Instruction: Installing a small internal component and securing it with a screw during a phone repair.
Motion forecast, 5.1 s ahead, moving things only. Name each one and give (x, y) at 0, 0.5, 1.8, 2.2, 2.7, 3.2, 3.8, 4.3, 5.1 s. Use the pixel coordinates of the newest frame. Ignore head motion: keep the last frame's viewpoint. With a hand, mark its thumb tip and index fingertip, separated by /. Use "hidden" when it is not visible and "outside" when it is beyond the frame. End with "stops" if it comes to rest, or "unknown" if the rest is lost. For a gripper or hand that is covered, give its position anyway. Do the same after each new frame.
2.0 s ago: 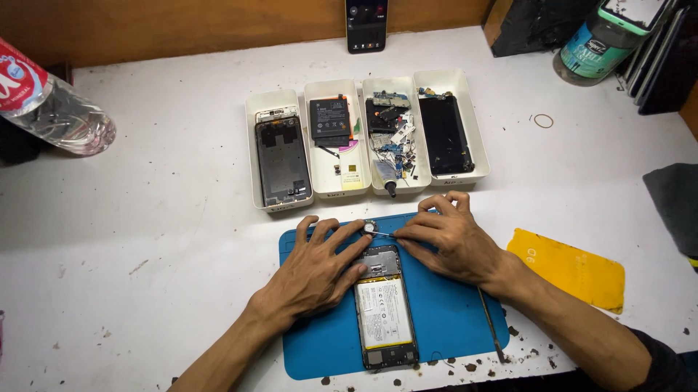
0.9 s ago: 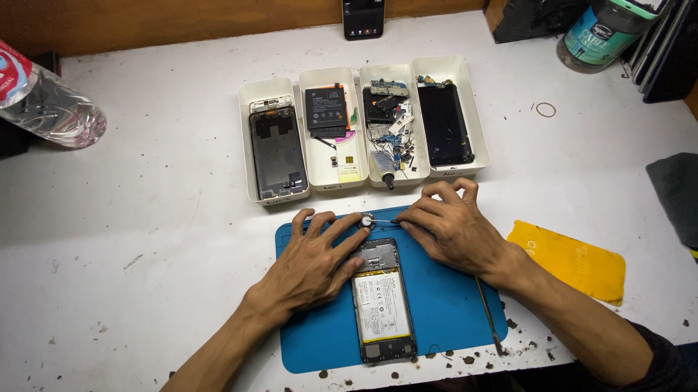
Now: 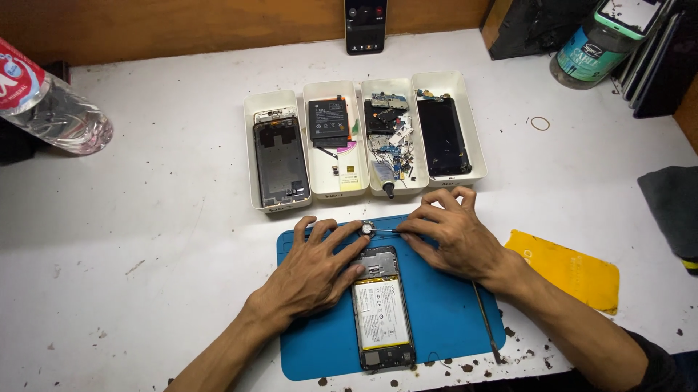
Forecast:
thin metal tweezers: (393, 231) (391, 232) (412, 237) (402, 249) (372, 225) (333, 232) (331, 234) (385, 230) (393, 232)
left hand: (362, 265)/(371, 238) (362, 265)/(370, 238) (364, 267)/(367, 240) (358, 261)/(363, 236) (256, 206)/(260, 205) (262, 209)/(263, 212) (270, 212)/(269, 216) (326, 267)/(325, 269) (331, 274)/(345, 268)
right hand: (402, 232)/(400, 231) (402, 232)/(399, 230) (422, 236)/(415, 241) (412, 248)/(397, 245) (369, 226)/(359, 223) (332, 228)/(325, 226) (332, 229)/(323, 227) (385, 222)/(382, 213) (395, 221)/(395, 216)

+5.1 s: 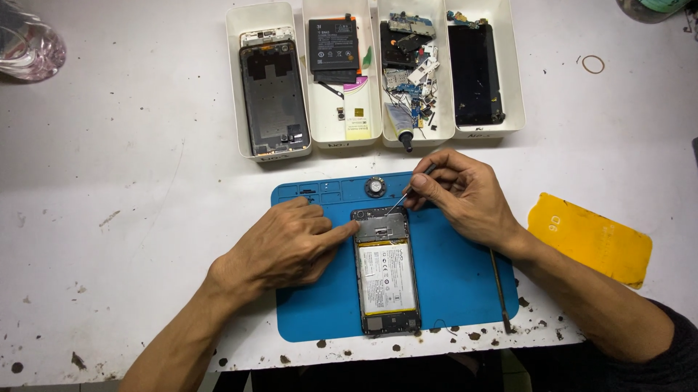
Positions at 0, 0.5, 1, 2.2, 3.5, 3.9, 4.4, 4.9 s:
thin metal tweezers: (409, 191) (402, 210) (400, 212) (400, 213) (396, 224) (394, 225) (392, 229) (399, 222)
left hand: (334, 235)/(351, 229) (334, 240)/(356, 232) (336, 238)/(357, 231) (350, 247)/(377, 241) (349, 246)/(369, 240) (350, 247)/(370, 241) (349, 247)/(369, 241) (360, 243)/(373, 231)
right hand: (413, 178)/(412, 172) (403, 198)/(401, 194) (401, 200)/(398, 194) (401, 201)/(398, 194) (401, 208)/(400, 204) (401, 214)/(400, 209) (400, 222)/(396, 217) (406, 211)/(406, 204)

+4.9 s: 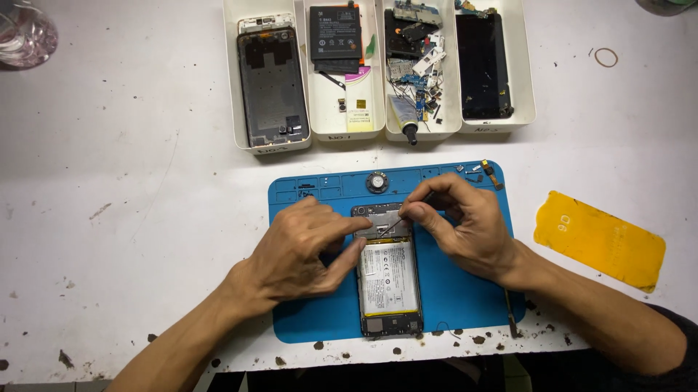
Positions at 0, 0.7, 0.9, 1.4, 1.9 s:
left hand: (360, 240)/(374, 227) (373, 236)/(382, 234) (373, 237)/(382, 237) stops

